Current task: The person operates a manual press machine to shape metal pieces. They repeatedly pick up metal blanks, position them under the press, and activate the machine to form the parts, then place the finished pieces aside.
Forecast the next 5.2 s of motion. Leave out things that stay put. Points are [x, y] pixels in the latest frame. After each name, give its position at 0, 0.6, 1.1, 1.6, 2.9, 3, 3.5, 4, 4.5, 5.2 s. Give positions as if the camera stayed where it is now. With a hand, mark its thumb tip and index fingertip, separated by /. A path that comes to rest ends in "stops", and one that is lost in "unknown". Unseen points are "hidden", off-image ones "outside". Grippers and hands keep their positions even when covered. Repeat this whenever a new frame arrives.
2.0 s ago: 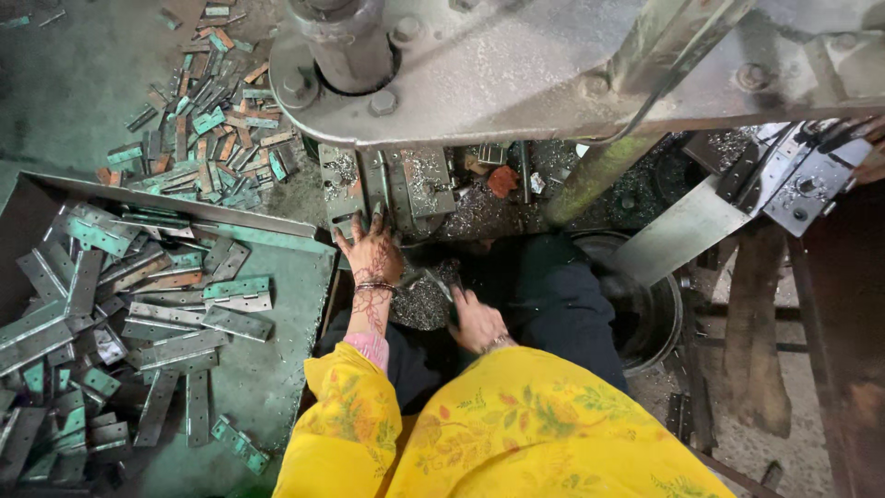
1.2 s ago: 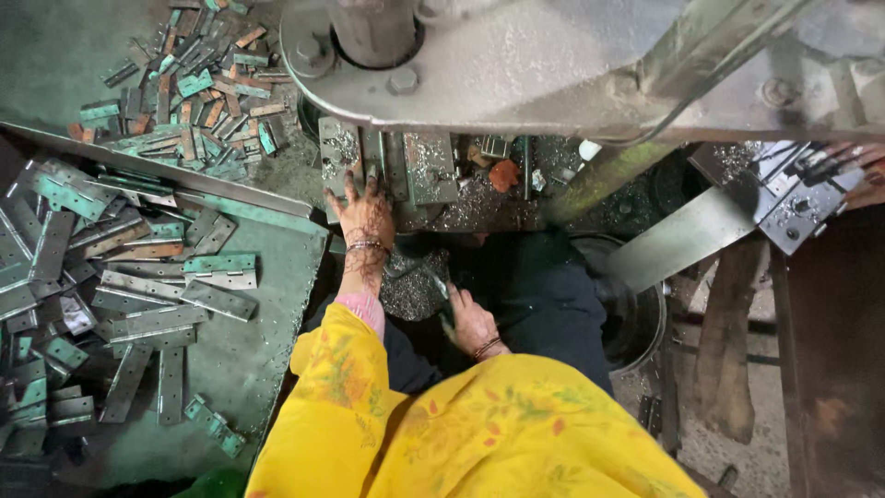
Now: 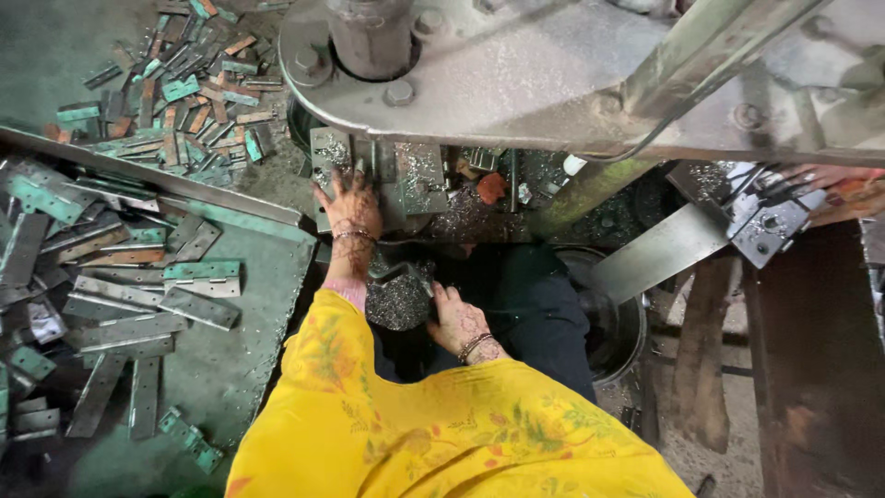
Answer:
gray steel hinge: [373, 163] [374, 165] [383, 201] [376, 224] [385, 185] [388, 187] [381, 177] [379, 169] [386, 162] [381, 162]
left hand: [371, 199]/[370, 179] [370, 199]/[373, 170] [379, 249]/[377, 239] [380, 240]/[378, 223] [380, 231]/[383, 212] [383, 238]/[385, 215] [382, 214]/[378, 195] [378, 209]/[379, 195] [382, 204]/[386, 182] [378, 189]/[375, 166]
right hand: [432, 326]/[438, 285] [433, 332]/[440, 293] [428, 316]/[435, 278] [429, 296]/[436, 267] [435, 326]/[447, 285] [435, 325]/[447, 290] [436, 328]/[443, 286] [435, 327]/[442, 282] [438, 327]/[446, 287] [437, 331]/[446, 293]

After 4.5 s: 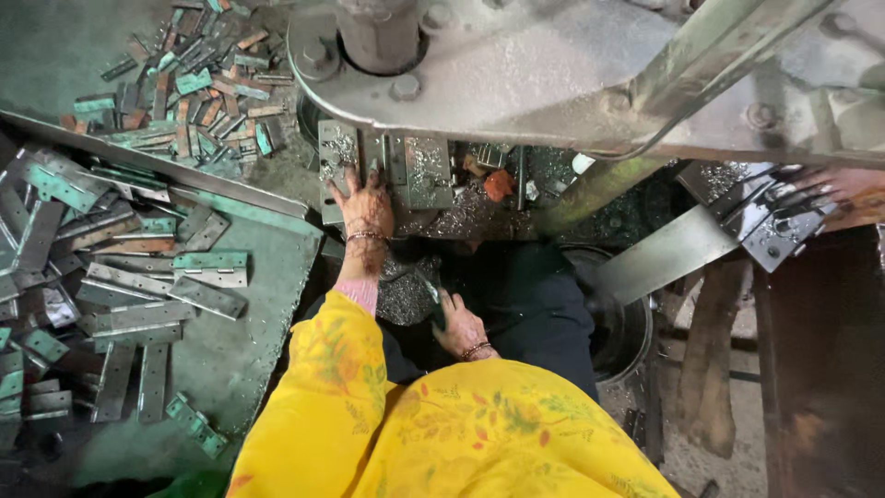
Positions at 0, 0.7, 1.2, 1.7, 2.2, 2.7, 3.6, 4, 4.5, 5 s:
bent metal lever handle: [427, 285] [429, 291] [428, 260] [425, 262] [423, 265] [423, 267] [423, 264] [428, 262] [432, 265] [435, 267]
gray steel hinge: [384, 162] [380, 162] [389, 140] [389, 140] [389, 140] [389, 140] [389, 140] [389, 140] [389, 140] hidden
gray-green steel hinge: [207, 297] [207, 297] [207, 297] [204, 284] [209, 305] [231, 299] [232, 315] [316, 240] [413, 205] [404, 186]
left hand: [381, 204]/[385, 182] [377, 189]/[375, 165] [295, 248]/[278, 235] [259, 294]/[223, 296] [242, 309]/[201, 317] [251, 302]/[218, 313] [234, 317]/[195, 319] [314, 273]/[276, 246] [389, 245]/[376, 224] [386, 232]/[390, 216]
right hand: [435, 327]/[443, 287] [434, 331]/[443, 294] [447, 314]/[453, 271] [444, 314]/[451, 274] stops

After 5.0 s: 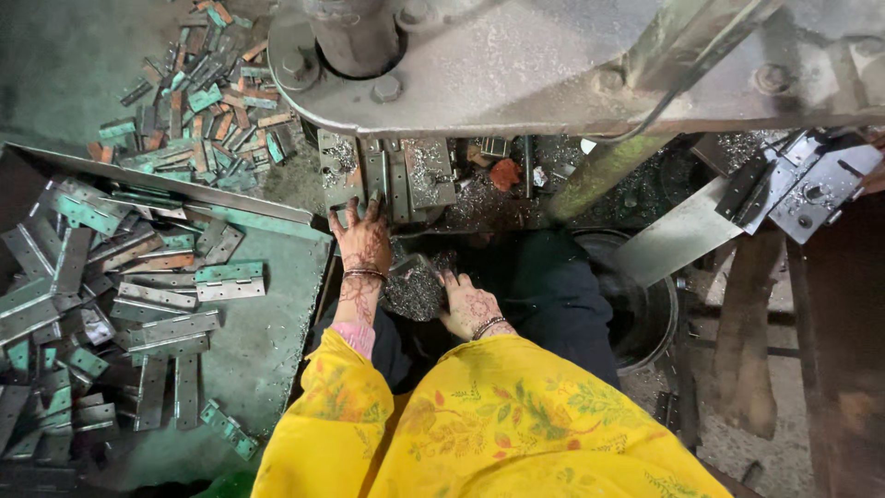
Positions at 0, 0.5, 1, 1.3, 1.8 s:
bent metal lever handle: [430, 264] [429, 274] [436, 284] [428, 271] [432, 278]
left hand: [381, 232]/[385, 217] [387, 235]/[385, 221] [390, 234]/[392, 216] [385, 232]/[386, 212] [384, 215]/[382, 198]

